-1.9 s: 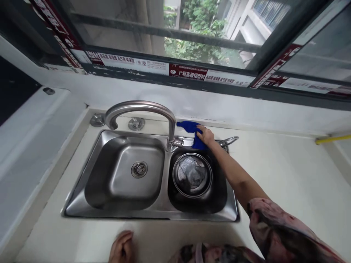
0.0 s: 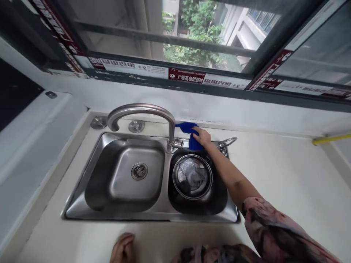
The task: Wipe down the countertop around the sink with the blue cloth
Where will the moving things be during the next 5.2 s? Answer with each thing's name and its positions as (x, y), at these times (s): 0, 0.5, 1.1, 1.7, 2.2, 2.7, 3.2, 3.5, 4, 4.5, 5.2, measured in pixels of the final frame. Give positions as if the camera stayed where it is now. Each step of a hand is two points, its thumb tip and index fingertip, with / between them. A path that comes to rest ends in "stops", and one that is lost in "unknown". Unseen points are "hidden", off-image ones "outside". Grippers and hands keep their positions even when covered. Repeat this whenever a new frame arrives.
blue cloth: (192, 135) (189, 134) (174, 136) (198, 135) (207, 139) (180, 140) (168, 158) (161, 186) (163, 208) (231, 209) (246, 200)
left hand: (127, 242)/(131, 239) (128, 242)/(133, 239) (126, 243)/(130, 242) (127, 241)/(131, 236) (128, 241)/(132, 237) (127, 243)/(133, 240) (128, 243)/(135, 238) (128, 241)/(135, 237) (128, 239)/(134, 233) stops
right hand: (194, 134)/(192, 128) (190, 146)/(187, 133) (180, 143)/(171, 138) (200, 147)/(202, 135) (202, 148)/(209, 142) (176, 157)/(177, 148) (171, 172)/(166, 161) (172, 199)/(161, 187) (179, 220)/(167, 212) (229, 226)/(224, 217) (238, 202)/(241, 193)

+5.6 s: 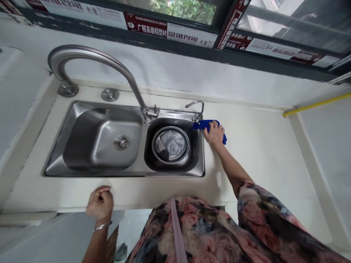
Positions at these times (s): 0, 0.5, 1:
blue cloth: (210, 129) (210, 109) (206, 117)
right hand: (206, 128)/(210, 124) (206, 107)/(209, 102) (203, 121)/(198, 118)

